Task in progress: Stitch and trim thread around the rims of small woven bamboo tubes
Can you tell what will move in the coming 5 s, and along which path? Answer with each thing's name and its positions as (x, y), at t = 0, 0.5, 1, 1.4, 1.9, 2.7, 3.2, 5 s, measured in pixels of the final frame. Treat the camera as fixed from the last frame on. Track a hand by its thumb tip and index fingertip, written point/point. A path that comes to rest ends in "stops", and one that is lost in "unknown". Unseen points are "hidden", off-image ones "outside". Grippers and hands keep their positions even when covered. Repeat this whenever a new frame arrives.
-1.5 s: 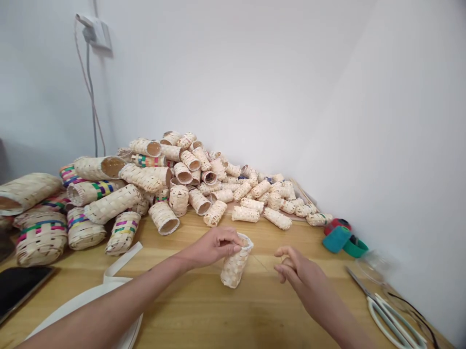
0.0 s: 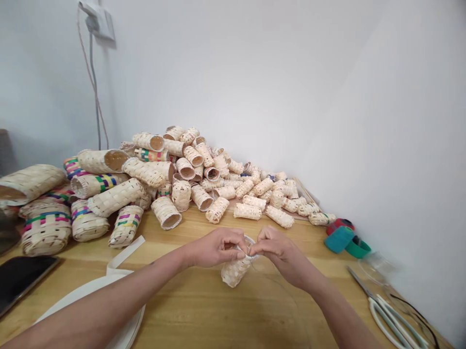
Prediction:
needle with thin thread: (250, 253) (249, 253) (249, 253) (249, 254) (254, 250) (251, 250) (250, 242) hidden
left hand: (250, 256)/(246, 263) (250, 256)/(247, 262) (250, 258)/(246, 263) (250, 261)/(248, 263) (251, 259)/(247, 263) (252, 256)/(246, 260) (249, 250)/(244, 254) (246, 241)/(246, 244)
right hand: (258, 246)/(249, 258) (254, 247)/(248, 259) (256, 246)/(247, 257) (255, 247)/(249, 261) (259, 244)/(257, 250) (252, 244)/(255, 251) (253, 242)/(247, 239) unknown

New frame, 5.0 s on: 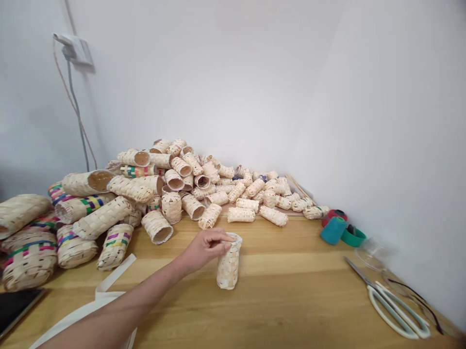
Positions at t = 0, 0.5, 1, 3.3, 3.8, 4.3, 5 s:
small woven bamboo tube with white rim: (229, 263) (232, 267) (235, 271) (231, 263) (230, 262) (222, 252) (225, 258)
needle with thin thread: hidden hidden (251, 259) hidden hidden hidden (252, 246)
left hand: (234, 245)/(236, 248) (238, 254)/(240, 255) (242, 260)/(242, 265) (232, 239)/(235, 241) (232, 240)/(232, 241) (229, 237)/(227, 240) (234, 246)/(232, 253)

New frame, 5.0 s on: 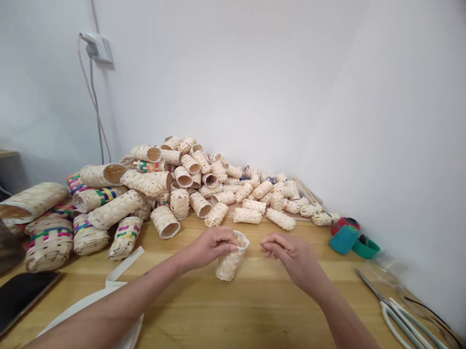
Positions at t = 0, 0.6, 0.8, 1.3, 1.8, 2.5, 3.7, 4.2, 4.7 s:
small woven bamboo tube with white rim: (232, 258) (229, 259) (230, 260) (229, 261) (229, 261) (229, 260) (233, 244) (228, 253) (231, 259)
needle with thin thread: (260, 248) (247, 246) (247, 249) (245, 251) (244, 252) (246, 245) hidden hidden hidden
left hand: (241, 247)/(238, 254) (241, 252)/(242, 257) (242, 253)/(243, 259) (243, 254)/(244, 259) (242, 255)/(244, 261) (242, 250)/(241, 255) (236, 238)/(235, 243) (231, 236)/(231, 242) (236, 246)/(242, 243)
right hand: (265, 241)/(262, 251) (252, 245)/(245, 251) (252, 246)/(246, 253) (250, 248)/(245, 256) (249, 249)/(245, 260) (248, 244)/(243, 247) (226, 299)/(217, 298) unknown

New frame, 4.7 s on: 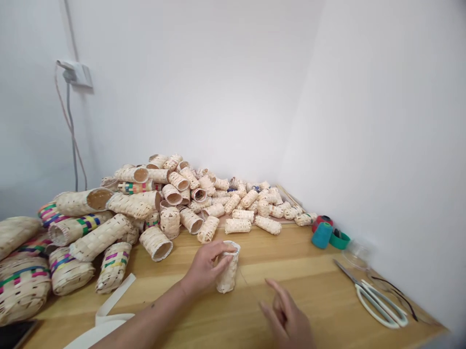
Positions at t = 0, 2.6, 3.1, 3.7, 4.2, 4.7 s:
small woven bamboo tube with white rim: (228, 269) (227, 266) (225, 265) (225, 277) stops
needle with thin thread: hidden hidden (293, 278) (252, 252) (238, 258) (241, 261)
left hand: (231, 256)/(237, 252) (231, 250)/(237, 246) (226, 245)/(225, 251) (235, 259)/(237, 263) (234, 262)/(236, 267) (237, 265)/(239, 269)

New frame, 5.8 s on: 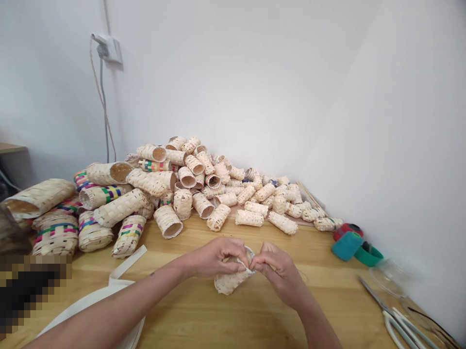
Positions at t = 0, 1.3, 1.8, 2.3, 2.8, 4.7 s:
small woven bamboo tube with white rim: (233, 275) (233, 276) (235, 276) (236, 278) (235, 276) (230, 254)
left hand: (248, 270)/(251, 275) (249, 269)/(249, 274) (249, 273)/(251, 278) (250, 273)/(250, 277) (252, 269)/(250, 272) (235, 240)/(243, 232)

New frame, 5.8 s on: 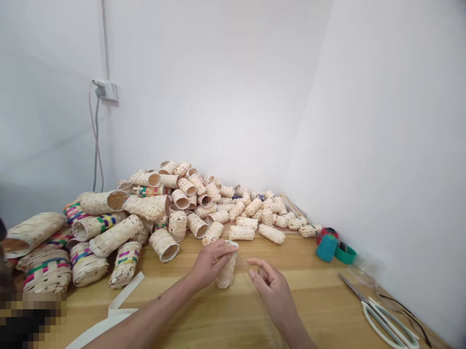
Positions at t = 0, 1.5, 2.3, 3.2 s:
needle with thin thread: (248, 269) hidden (247, 260) (240, 262)
left hand: (231, 254)/(239, 251) (230, 250)/(228, 252) (236, 260)/(238, 265) (235, 264)/(236, 270)

